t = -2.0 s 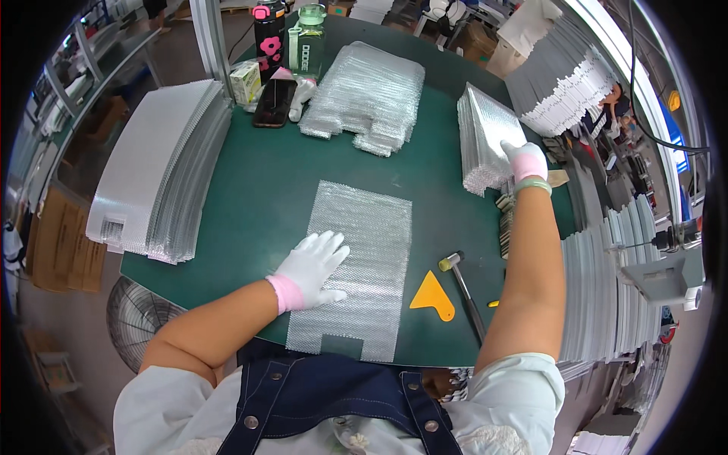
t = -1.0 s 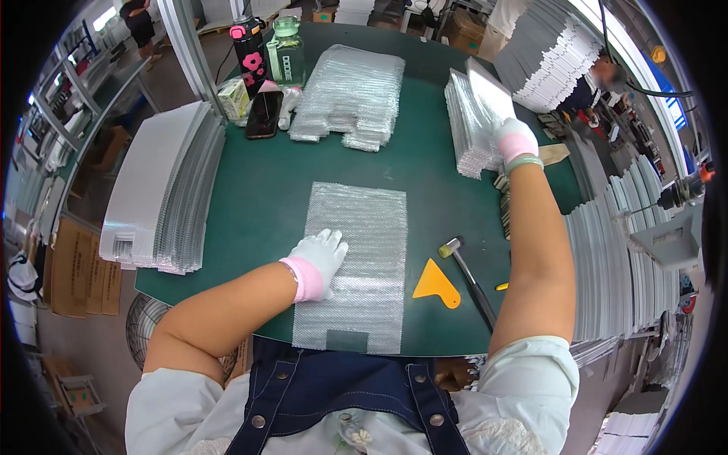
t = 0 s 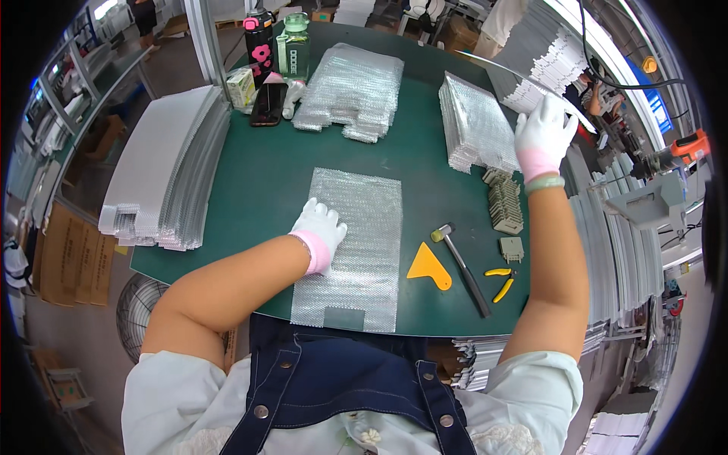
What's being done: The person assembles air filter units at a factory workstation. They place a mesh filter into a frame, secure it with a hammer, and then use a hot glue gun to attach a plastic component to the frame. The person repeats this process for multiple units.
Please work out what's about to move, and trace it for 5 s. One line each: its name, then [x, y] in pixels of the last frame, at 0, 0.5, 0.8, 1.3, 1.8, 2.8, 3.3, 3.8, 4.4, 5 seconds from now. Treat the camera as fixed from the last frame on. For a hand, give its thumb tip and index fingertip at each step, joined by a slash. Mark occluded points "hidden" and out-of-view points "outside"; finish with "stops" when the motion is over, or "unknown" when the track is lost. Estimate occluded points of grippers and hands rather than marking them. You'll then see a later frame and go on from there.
notched metal mesh sheet: [529, 83] [344, 110] [477, 124] [499, 114] [522, 133] [354, 247] [360, 235] [353, 247] stops
left hand: [325, 268]/[337, 227] [397, 170]/[405, 145] [444, 168]/[440, 149] [485, 115]/[457, 85] [486, 131]/[468, 77] [324, 279]/[293, 241] [316, 271]/[294, 243] [315, 274]/[296, 251] [316, 282]/[295, 266] [313, 277]/[288, 265]
right hand: [525, 117]/[544, 103] [405, 276]/[418, 236] [509, 214]/[525, 195] [530, 165]/[538, 154] [535, 199]/[543, 184] [379, 298]/[412, 274] [397, 297]/[414, 273] [390, 295]/[406, 276] [387, 292]/[404, 276] [385, 293]/[409, 279]

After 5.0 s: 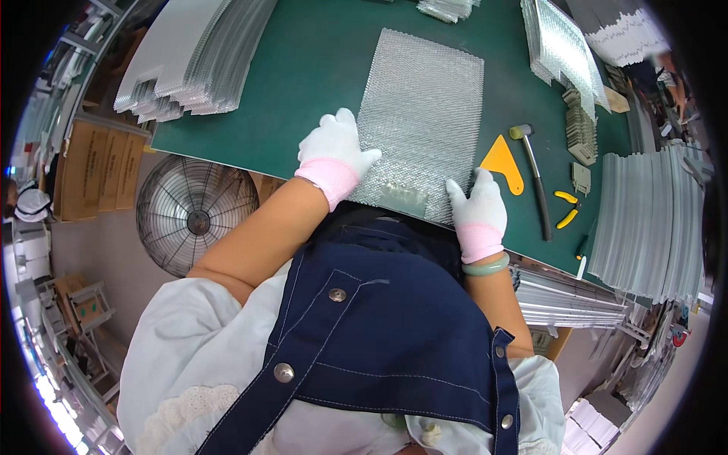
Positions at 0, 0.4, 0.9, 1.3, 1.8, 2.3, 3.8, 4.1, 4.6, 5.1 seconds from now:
notched metal mesh sheet: [420, 125] [419, 121] [417, 118] [421, 116] [442, 126] [428, 134] [409, 138] stops
gray plastic latch: [581, 177] [581, 177] [581, 177] [581, 177] [581, 176] [578, 181] [397, 223] [398, 223] [397, 223] [395, 217]
left hand: [371, 148]/[343, 132] [378, 164]/[353, 139] [369, 216]/[373, 196] [388, 211]/[397, 187] [369, 208]/[372, 199] [361, 195]/[349, 190] [369, 202]/[378, 205] stops
right hand: [451, 183]/[479, 174] [439, 193]/[472, 172] [420, 234]/[432, 208] [401, 227]/[416, 193] [577, 169]/[589, 169] [564, 176]/[573, 184] [409, 227]/[400, 220] [411, 226]/[400, 221] [409, 226]/[397, 222] [406, 223]/[394, 218]

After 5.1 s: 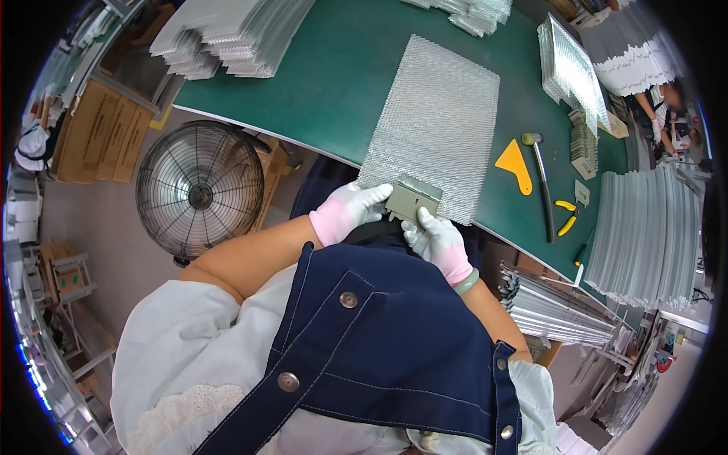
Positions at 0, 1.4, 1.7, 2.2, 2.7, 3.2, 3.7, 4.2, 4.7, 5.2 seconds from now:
notched metal mesh sheet: [436, 125] [435, 127] [434, 137] [434, 137] [436, 132] [440, 109] [433, 120] stops
gray plastic latch: [412, 204] [417, 196] [424, 215] [423, 213] [433, 205] [431, 179] [418, 188] stops
folding aluminum frame strip: hidden hidden hidden hidden hidden hidden [534, 326] [500, 255] [417, 258] [403, 229]
left hand: [391, 190]/[391, 190] [427, 177]/[452, 153] [429, 187]/[453, 167] [430, 189]/[453, 170] [421, 209]/[456, 175] [422, 190]/[447, 162] [452, 205]/[481, 181] [495, 277]/[534, 233] [405, 119]/[400, 111] [368, 160]/[366, 148]
right hand: [423, 209]/[409, 205] [417, 197]/[398, 205] [431, 209]/[409, 221] [425, 211]/[408, 219] [453, 248]/[438, 246] [510, 318]/[502, 323] [510, 328]/[500, 330] [533, 266]/[512, 263] [554, 276]/[592, 257] [479, 182]/[487, 181]

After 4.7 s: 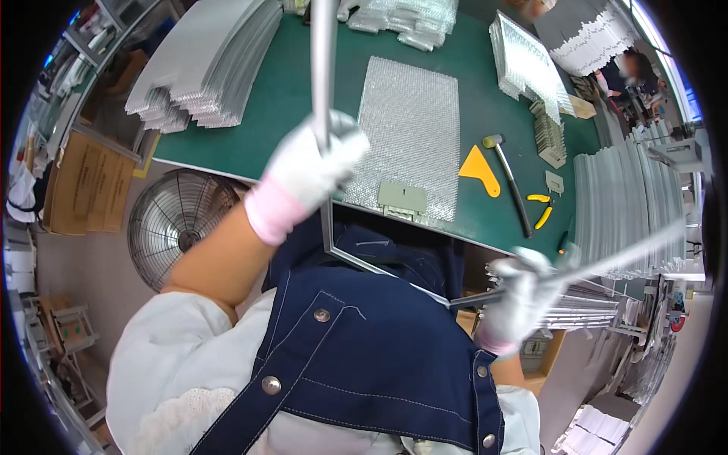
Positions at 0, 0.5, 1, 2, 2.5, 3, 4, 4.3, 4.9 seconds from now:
notched metal mesh sheet: [407, 134] [407, 134] [407, 134] [407, 134] [407, 134] [407, 134] [391, 157] [399, 165] [400, 166]
gray plastic latch: [402, 198] [402, 198] [402, 198] [402, 198] [402, 198] [402, 198] [381, 223] [379, 229] [384, 231]
folding aluminum frame strip: [387, 276] [380, 250] [356, 261] [332, 165] [365, 264] [356, 261] [372, 256] [375, 256] [374, 251]
left hand: [358, 150]/[356, 143] [337, 191]/[335, 180] [324, 202]/[321, 212] [347, 210]/[349, 212] [328, 217]/[336, 216] [328, 212]/[338, 204] [334, 204]/[342, 195] [335, 203]/[340, 195] [345, 196]/[356, 192]
right hand: [528, 272]/[565, 246] [447, 194]/[455, 192] [422, 233]/[438, 218] [435, 227]/[434, 231] [431, 240]/[426, 244] [427, 246]/[421, 241] [432, 229]/[431, 226] [429, 237]/[426, 230] [425, 230]/[418, 222]

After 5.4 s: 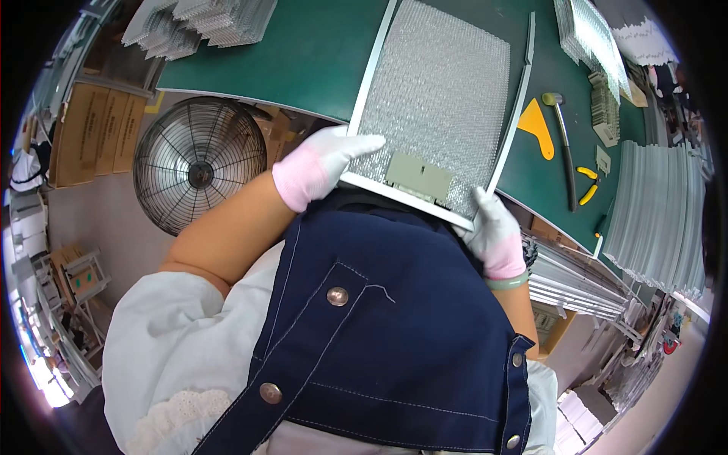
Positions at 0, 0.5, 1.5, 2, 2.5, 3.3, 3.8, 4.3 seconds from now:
notched metal mesh sheet: [438, 102] [440, 103] [444, 107] [437, 102] [438, 98] [467, 86] [484, 59] [492, 56]
gray plastic latch: [419, 176] [422, 176] [429, 176] [417, 186] [418, 192] [441, 190] [450, 193] [441, 194]
folding aluminum frame strip: [407, 200] [412, 197] [417, 197] [403, 207] [404, 212] [415, 210] [426, 211] [428, 210]
left hand: [382, 139]/[390, 140] [389, 152]/[392, 151] [388, 152]/[396, 157] [375, 123]/[374, 131] [380, 84]/[385, 91] [382, 80]/[393, 78] [408, 31]/[420, 32] [418, 2]/[422, 5]
right hand: [479, 187]/[468, 179] [468, 183]/[461, 176] [475, 181]/[468, 168] [476, 183]/[466, 181] [480, 176]/[471, 177] [500, 158]/[483, 144] [519, 159]/[510, 137] [529, 170]/[526, 139]

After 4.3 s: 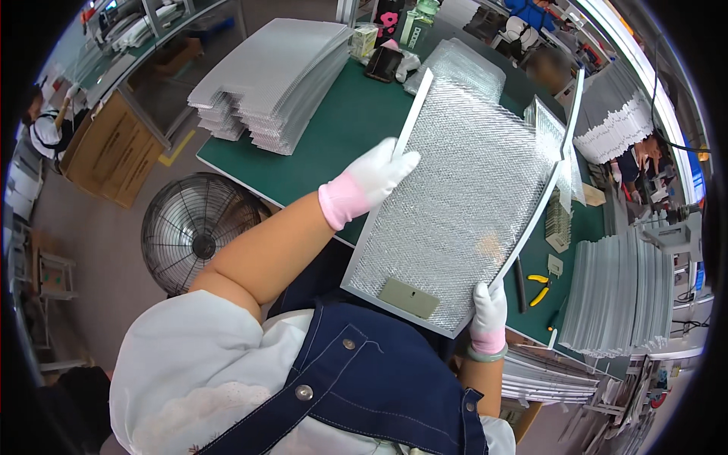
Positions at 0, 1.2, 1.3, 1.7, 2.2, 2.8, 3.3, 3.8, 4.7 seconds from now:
notched metal mesh sheet: [455, 202] [454, 195] [455, 196] [463, 260] [429, 296] [418, 288] [423, 285] [417, 286] [403, 279]
gray plastic latch: [408, 298] [402, 303] [403, 304] [509, 346] [497, 351] [496, 341] [498, 344] [496, 342] [486, 345]
folding aluminum frame strip: [398, 312] [393, 316] [394, 317] [515, 357] [505, 362] [497, 355] [498, 357] [496, 356] [482, 361]
left hand: [413, 159]/[415, 157] [420, 94]/[419, 101] [415, 92]/[417, 101] [375, 247]/[389, 241] [501, 277]/[502, 252] [480, 253]/[466, 232] [469, 242]/[459, 225] [451, 233]/[436, 219] [422, 222]/[412, 210]
right hand: [478, 282]/[480, 259] [470, 291]/[478, 261] [473, 291]/[482, 260] [535, 294]/[523, 274] [509, 295]/[500, 283] [498, 266]/[509, 278] [484, 250]/[493, 257] [478, 252]/[481, 259] [451, 235]/[457, 240]

